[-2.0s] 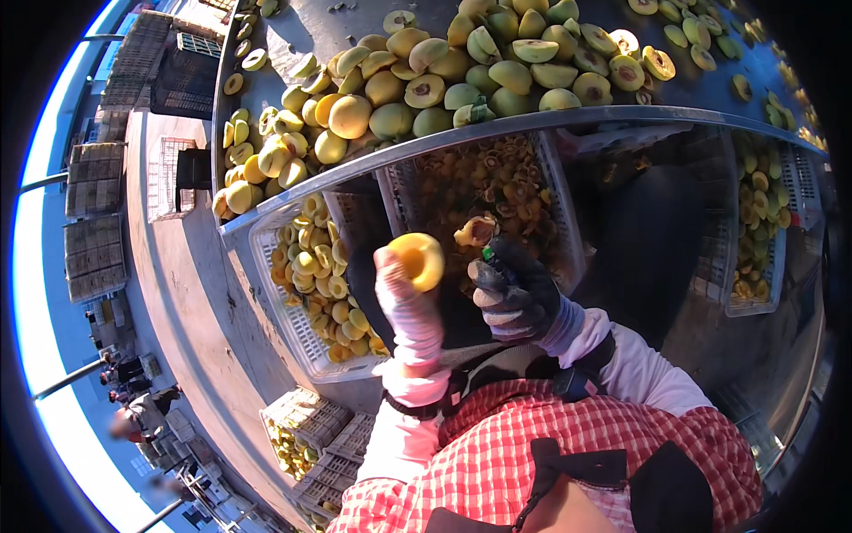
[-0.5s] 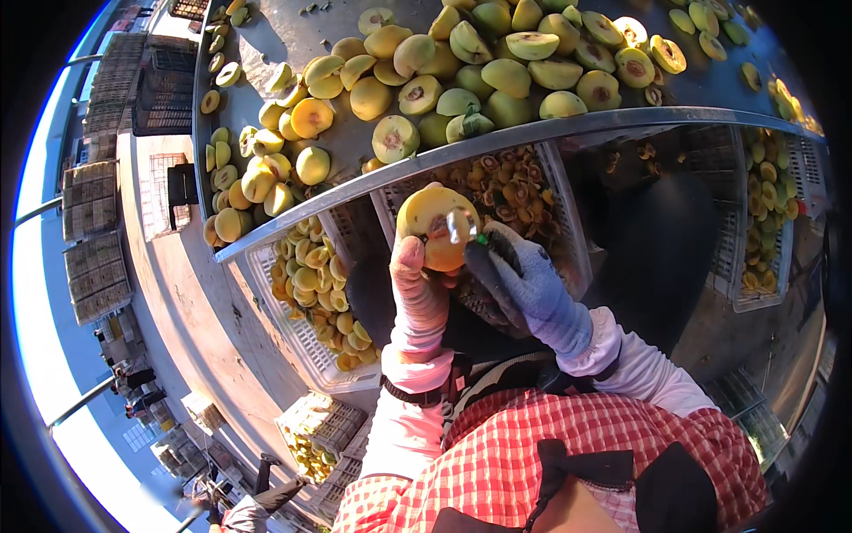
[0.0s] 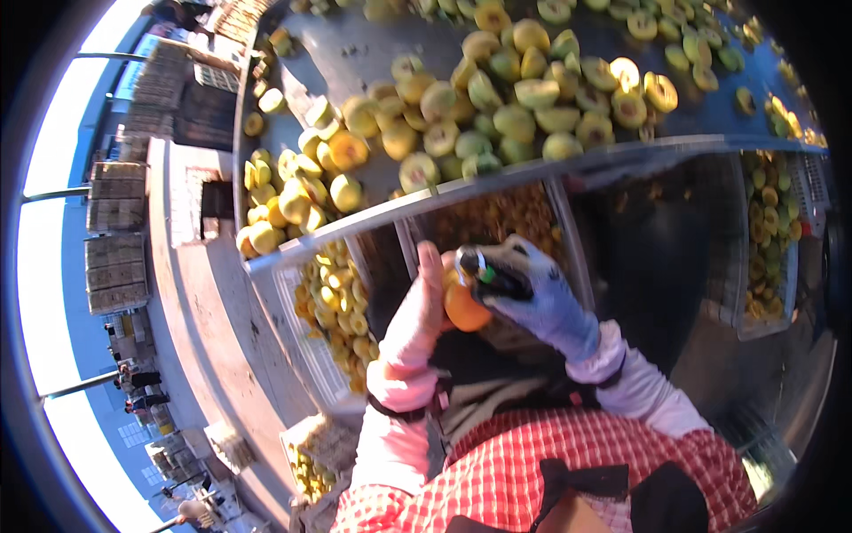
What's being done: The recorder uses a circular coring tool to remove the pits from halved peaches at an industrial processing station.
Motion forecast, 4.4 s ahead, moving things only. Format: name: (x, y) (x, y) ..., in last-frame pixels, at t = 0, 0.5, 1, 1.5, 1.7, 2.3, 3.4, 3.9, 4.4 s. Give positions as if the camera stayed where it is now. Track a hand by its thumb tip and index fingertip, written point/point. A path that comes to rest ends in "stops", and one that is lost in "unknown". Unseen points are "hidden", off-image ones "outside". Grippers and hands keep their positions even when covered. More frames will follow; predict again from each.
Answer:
ring coring tool with dark handle: (486, 273) (498, 266) (502, 295) (505, 305) (507, 302) hidden hidden (503, 321) (506, 336)
large yellow-orange peach half: (462, 296) (474, 286) (465, 286) (477, 293) (481, 287) (471, 293) (499, 290) (483, 302) (490, 312)
left hand: (433, 239)/(488, 253) (485, 274)/(480, 259) (451, 277)/(465, 260) (458, 280)/(472, 265) (468, 270)/(477, 261) (488, 265)/(484, 264) (518, 265)/(517, 258) (496, 296)/(504, 271) (489, 302)/(509, 280)
right hand: (494, 290)/(490, 243) (498, 280)/(503, 253) (491, 312)/(505, 302) (500, 313)/(512, 302) (499, 311)/(505, 301) (509, 306)/(502, 294) (530, 304)/(509, 300) (512, 311)/(512, 355) (512, 316)/(517, 358)

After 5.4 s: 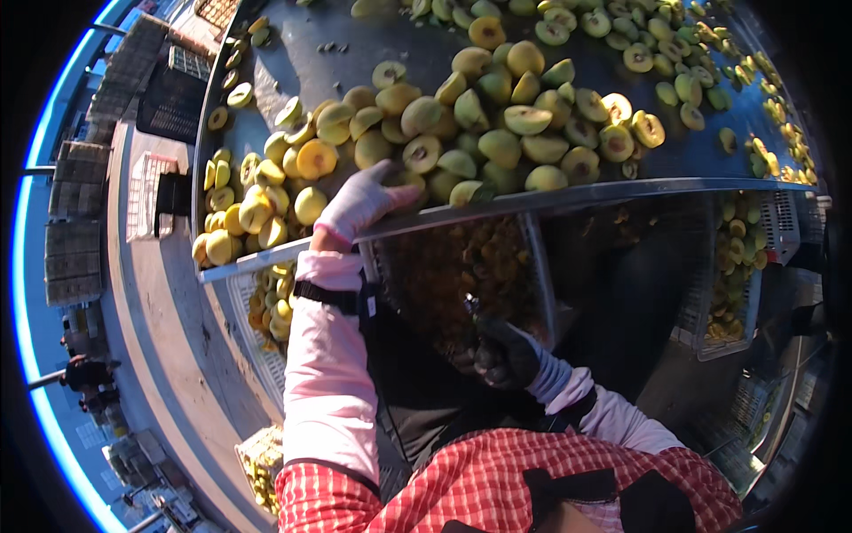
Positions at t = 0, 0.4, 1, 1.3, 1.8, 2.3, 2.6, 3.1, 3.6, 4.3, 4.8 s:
ring coring tool with dark handle: (475, 317) (465, 270) (488, 263) (466, 315) (471, 334) (490, 317) (467, 304) (460, 309) (479, 319) (479, 320) (472, 293)
pale green-yellow peach half: (405, 185) (411, 188) (425, 275) (450, 295) (462, 317) hidden hidden hidden hidden hidden hidden
yellow-green peach half: (310, 205) (310, 205) (310, 205) (310, 205) (310, 205) (310, 205) (308, 199) (439, 286) (457, 306) (344, 336) hidden
left hand: (414, 185)/(398, 172) (414, 192)/(389, 179) (432, 258)/(426, 245) (419, 287)/(439, 266) (453, 296)/(458, 278) (306, 306)/(290, 301) (329, 197)/(294, 198) (417, 280)/(428, 257) (436, 298)/(446, 275) (342, 321)/(347, 312) (334, 166)/(314, 153)
right hand: (486, 312)/(468, 338) (475, 275)/(450, 298) (491, 271)/(478, 293) (463, 323)/(471, 310) (476, 335)/(467, 349) (495, 305)/(486, 339) (480, 298)/(466, 333) (453, 320)/(453, 303) (469, 334)/(463, 312) (486, 308)/(488, 347) (480, 284)/(464, 318)

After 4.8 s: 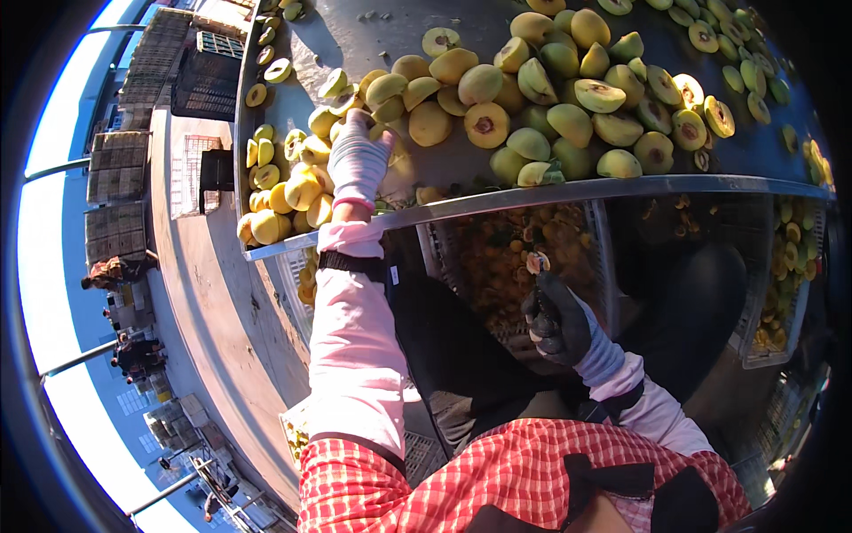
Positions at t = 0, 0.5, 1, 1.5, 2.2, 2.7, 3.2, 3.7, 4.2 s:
ring coring tool with dark handle: (541, 278) (516, 289) (540, 312) (535, 262) (514, 288) (515, 312) (521, 334) (510, 348) (513, 304)
orange-fleshed peach half: (362, 124) (501, 277) (481, 314) hidden hidden hidden hidden hidden hidden
yellow-green peach half: (322, 150) (322, 150) (322, 150) (308, 137) (512, 270) (522, 307) (525, 315) (491, 328) hidden
left hand: (390, 133)/(368, 119) (488, 256)/(497, 235) (435, 298)/(450, 272) (333, 166)/(305, 134) (473, 239)/(490, 229) (472, 283)/(487, 256) (511, 271)/(530, 272) (473, 285)/(500, 295) (351, 174)/(334, 171)
right hand: (550, 270)/(530, 305) (514, 305)/(513, 285) (549, 293)/(548, 337) (546, 259)/(525, 289) (509, 303)/(515, 285) (513, 321)/(508, 297) (534, 309)/(534, 356) (518, 319)/(521, 367) (523, 296)/(506, 324)

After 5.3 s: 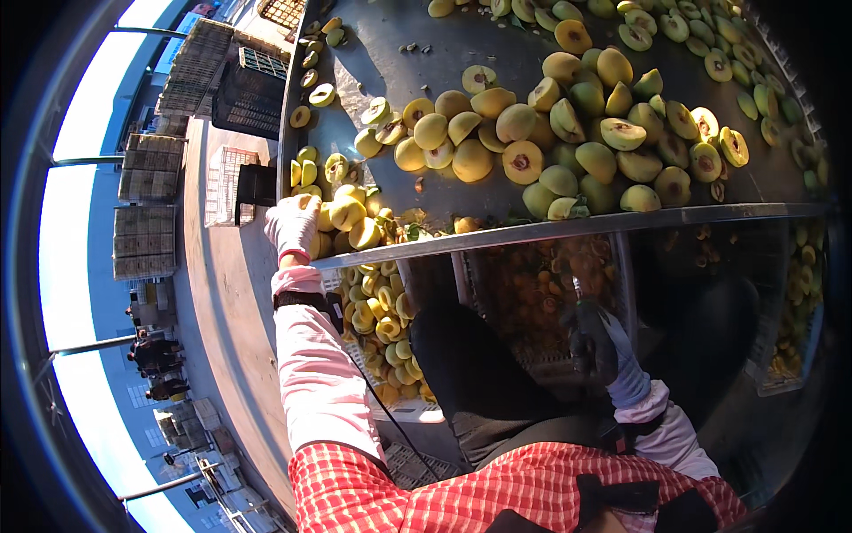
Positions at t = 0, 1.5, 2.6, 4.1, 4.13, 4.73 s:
ring coring tool with dark handle: (580, 300) (541, 350) (573, 338) (533, 340) (534, 343) (532, 370)
greenish peach half: (305, 203) (522, 324) (379, 342) hidden hidden hidden
greenish peach half: hidden hidden hidden (513, 324) (514, 327) (530, 339)
left hand: (315, 195)/(303, 191) (497, 323)/(525, 311) (388, 324)/(393, 320) (505, 306)/(519, 289) (506, 309)/(524, 293) (543, 327)/(547, 316)
right hand: (586, 303)/(569, 322) (537, 362)/(548, 346) (581, 324)/(575, 360) (532, 352)/(539, 323) (532, 354)/(539, 324) (546, 357)/(545, 394)

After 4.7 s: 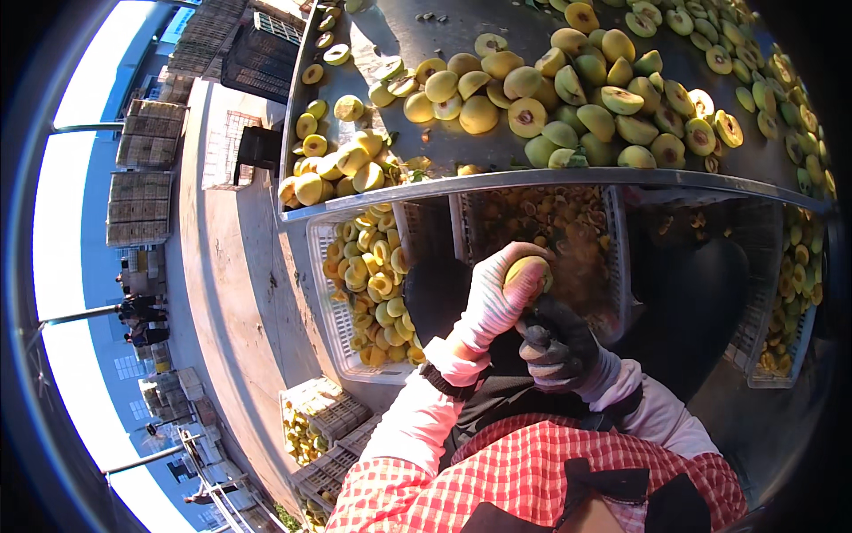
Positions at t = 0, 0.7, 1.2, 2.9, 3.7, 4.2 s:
ring coring tool with dark handle: (530, 306) (542, 273) (551, 252) (539, 302) (540, 299) (566, 263)
small yellow peach half: (309, 168) (304, 168) (329, 132) (553, 282) (393, 291) hidden
left hand: (543, 262)/(546, 256) (316, 170)/(306, 169) (343, 123)/(323, 122) (533, 248)/(547, 260) (382, 281)/(385, 271) (489, 123)/(470, 87)
right hand: (544, 297)/(543, 329) (554, 262)/(541, 295) (561, 245)/(544, 267) (549, 288)/(536, 325) (551, 286)/(552, 316) (576, 262)/(559, 293)

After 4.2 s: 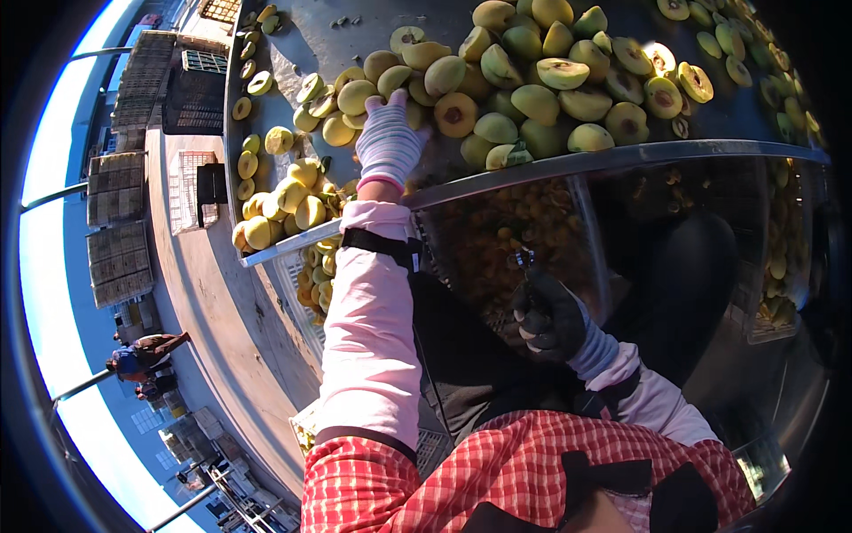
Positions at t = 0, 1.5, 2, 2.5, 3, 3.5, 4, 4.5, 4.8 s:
ring coring tool with dark handle: (528, 270) (510, 340) (511, 337) (537, 290) (523, 276) (521, 263) (511, 300) (524, 311) (519, 308)
round golden peach half: (402, 112) (503, 298) (507, 304) (455, 298) hidden hidden hidden hidden hidden
pale yellow peach half: (338, 129) (338, 129) (338, 129) (338, 129) (338, 129) (456, 226) (493, 283) (508, 300) (520, 300)
left hand: (427, 127)/(400, 92) (521, 283)/(511, 266) (511, 277)/(524, 276) (420, 281)/(446, 270) (340, 142)/(317, 136) (423, 223)/(441, 192) (461, 267)/(473, 238) (489, 281)/(500, 262) (500, 282)/(516, 254)
right hand: (540, 267)/(525, 304) (523, 311)/(521, 353) (526, 315)/(524, 358) (550, 279)/(546, 317) (533, 271)/(521, 308) (523, 261)/(508, 285) (506, 313)/(511, 301) (522, 323)/(517, 309) (522, 328)/(506, 331)

